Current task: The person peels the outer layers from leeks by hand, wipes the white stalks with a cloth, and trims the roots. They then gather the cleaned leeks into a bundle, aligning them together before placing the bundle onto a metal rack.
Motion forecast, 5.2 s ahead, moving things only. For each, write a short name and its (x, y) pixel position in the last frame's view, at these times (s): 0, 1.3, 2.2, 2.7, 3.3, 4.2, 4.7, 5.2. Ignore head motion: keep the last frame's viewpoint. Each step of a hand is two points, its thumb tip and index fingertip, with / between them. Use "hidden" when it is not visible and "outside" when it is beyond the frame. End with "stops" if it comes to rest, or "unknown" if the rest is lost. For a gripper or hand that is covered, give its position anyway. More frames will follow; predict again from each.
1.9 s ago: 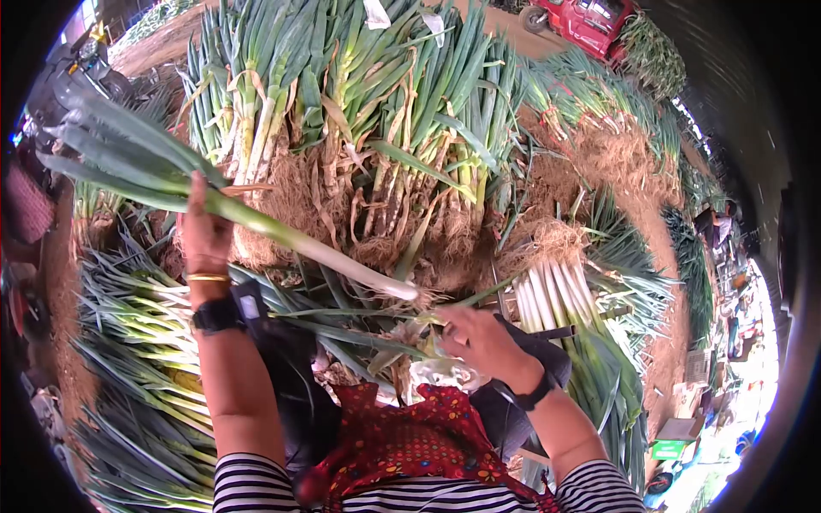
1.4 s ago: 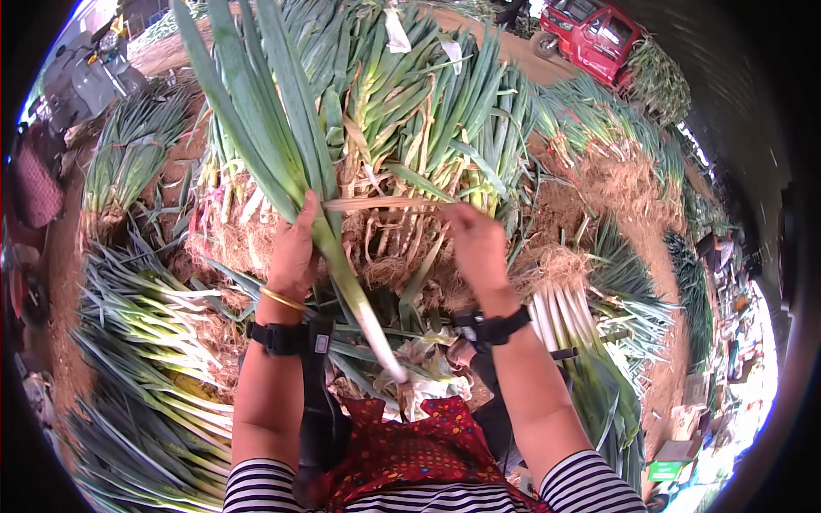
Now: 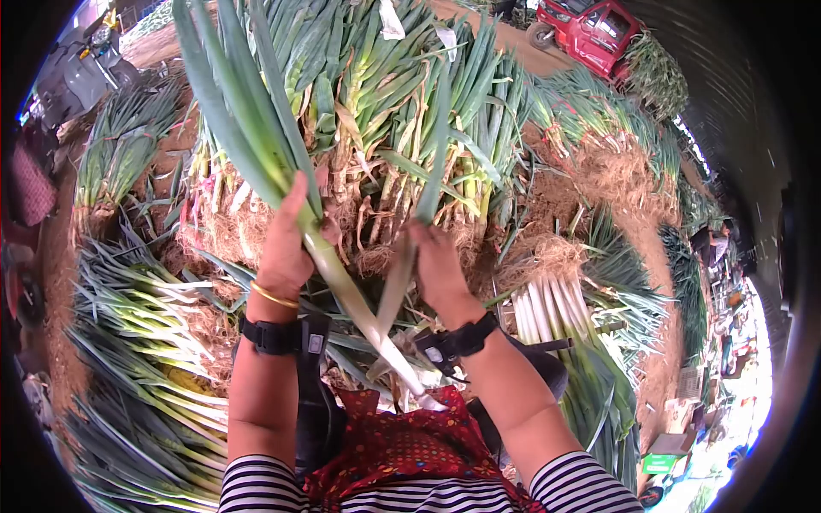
leek with long white stalk: (305, 221) (320, 230) (323, 233) (325, 241) (295, 216) (285, 208) (282, 196) (275, 196)
left hand: (304, 178)/(328, 176) (285, 185)/(342, 201) (271, 193)/(335, 190) (262, 200)/(330, 196) (259, 173)/(302, 163) (271, 183)/(280, 179) (291, 187)/(285, 164) (301, 192)/(276, 164)
right hand: (417, 224)/(407, 229) (349, 266)/(323, 254) (359, 253)/(346, 259) (370, 255)/(368, 261) (432, 271)/(433, 271) (462, 241)/(462, 236) (409, 297)/(404, 289) (408, 288)/(396, 287)

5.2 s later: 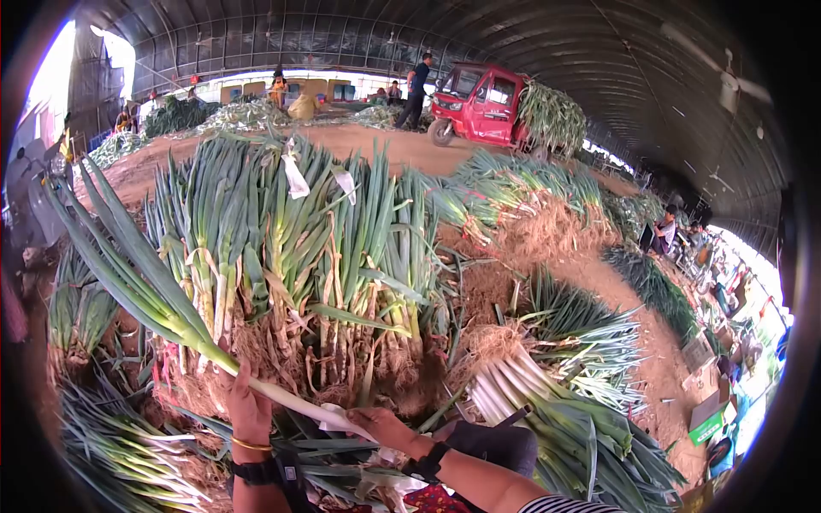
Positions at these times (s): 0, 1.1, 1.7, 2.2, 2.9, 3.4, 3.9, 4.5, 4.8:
leek with long white stalk: (228, 364) hidden (173, 376) (169, 386) (99, 410) outside hidden hidden hidden
right hand: (349, 415)/(342, 416) (375, 398)/(367, 400) (417, 402)/(409, 403) (343, 431)/(357, 398) (423, 444)/(424, 446) (401, 477)/(399, 469) (388, 444)/(385, 428) (370, 491)/(361, 478) (295, 362)/(295, 362)

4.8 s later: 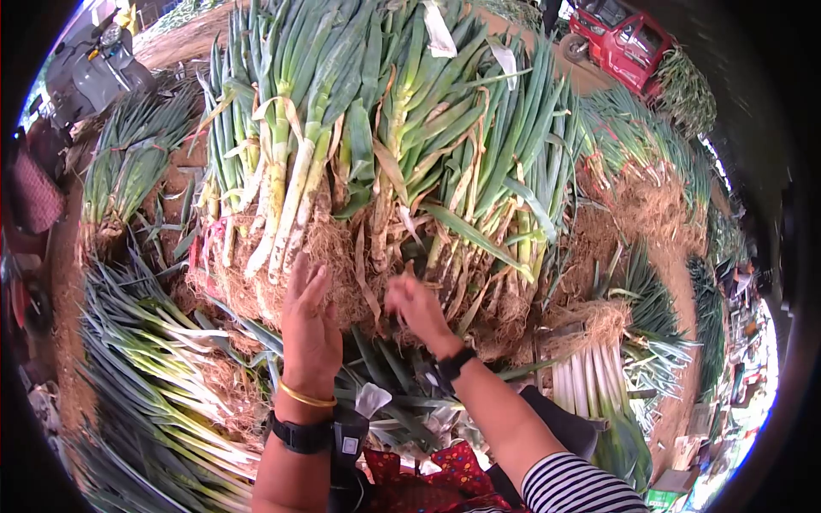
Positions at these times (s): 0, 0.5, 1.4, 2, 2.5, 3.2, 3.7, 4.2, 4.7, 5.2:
leek with broad green leaves: (399, 115) (405, 111) (434, 330) (446, 368) (432, 360) (539, 478) (535, 481) (528, 487) (470, 397) (420, 375)
left hand: (325, 275)/(308, 254) (320, 274)/(312, 251) (455, 351)/(449, 313) (454, 417)/(452, 353) (459, 410)/(456, 364) (513, 506)/(539, 468) (509, 510)/(545, 462) (512, 509)/(545, 464) (499, 449)/(512, 400) (465, 453)/(471, 366)
right hand: (393, 290)/(390, 286) (386, 250)/(390, 254) (473, 484)/(486, 453) (426, 479)/(415, 471) (475, 476)/(483, 466) (569, 483)/(576, 477) (539, 502)/(556, 493) (545, 497)/(549, 498) (490, 440)/(484, 415) (524, 397)/(500, 403)

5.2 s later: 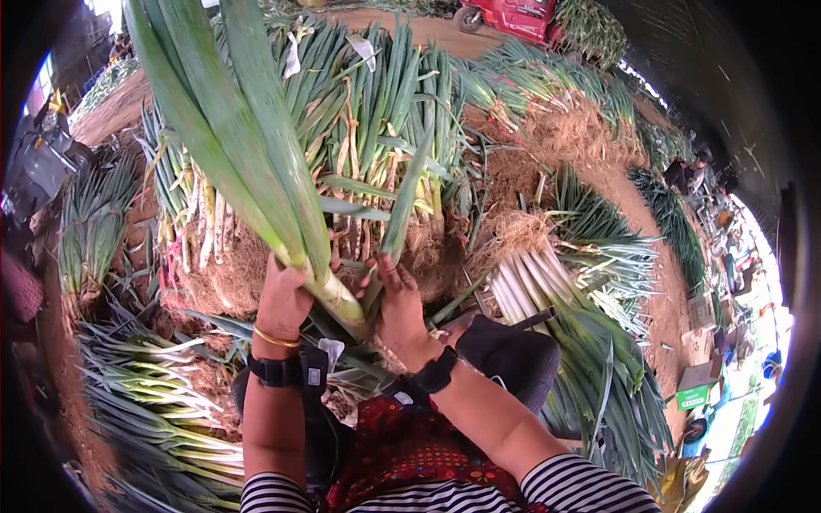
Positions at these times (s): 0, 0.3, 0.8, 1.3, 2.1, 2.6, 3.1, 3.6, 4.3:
leek with broad green leaves: (308, 267) (291, 257) (209, 233) (182, 199) (296, 255) (322, 278) (146, 250) (79, 262) (248, 300)
left hand: (312, 275)/(315, 226) (313, 246)/(287, 215) (215, 208)/(213, 204) (185, 166)/(178, 172) (287, 220)/(312, 202) (302, 255)/(332, 235) (111, 223)/(142, 200) (63, 240)/(86, 222) (302, 307)/(256, 279)
right hand: (384, 256)/(366, 266) (372, 269)/(359, 287) (408, 366)/(412, 347) (452, 435)/(460, 415) (372, 323)/(367, 277) (420, 264)/(406, 279) (416, 371)/(411, 367) (465, 396)/(466, 380) (346, 340)/(345, 301)

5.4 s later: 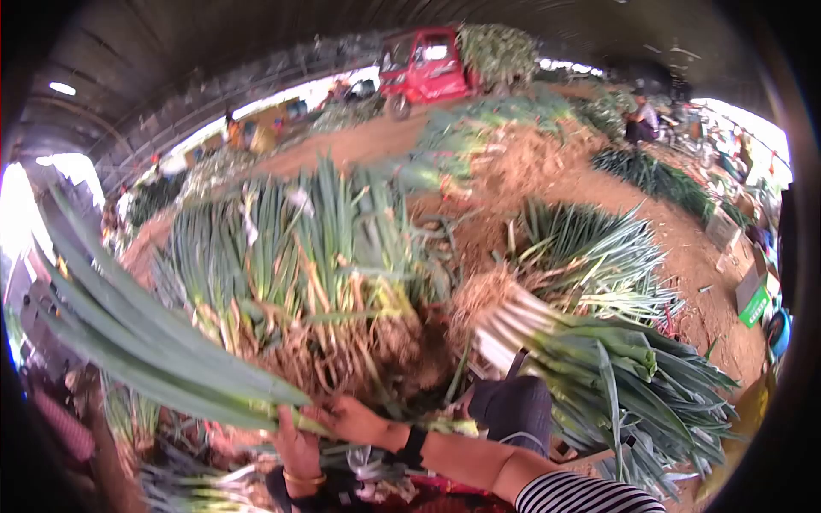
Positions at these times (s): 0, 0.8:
left hand: (298, 412)/(284, 397) (286, 398)/(279, 382)
right hand: (307, 412)/(309, 411) (347, 374)/(337, 389)

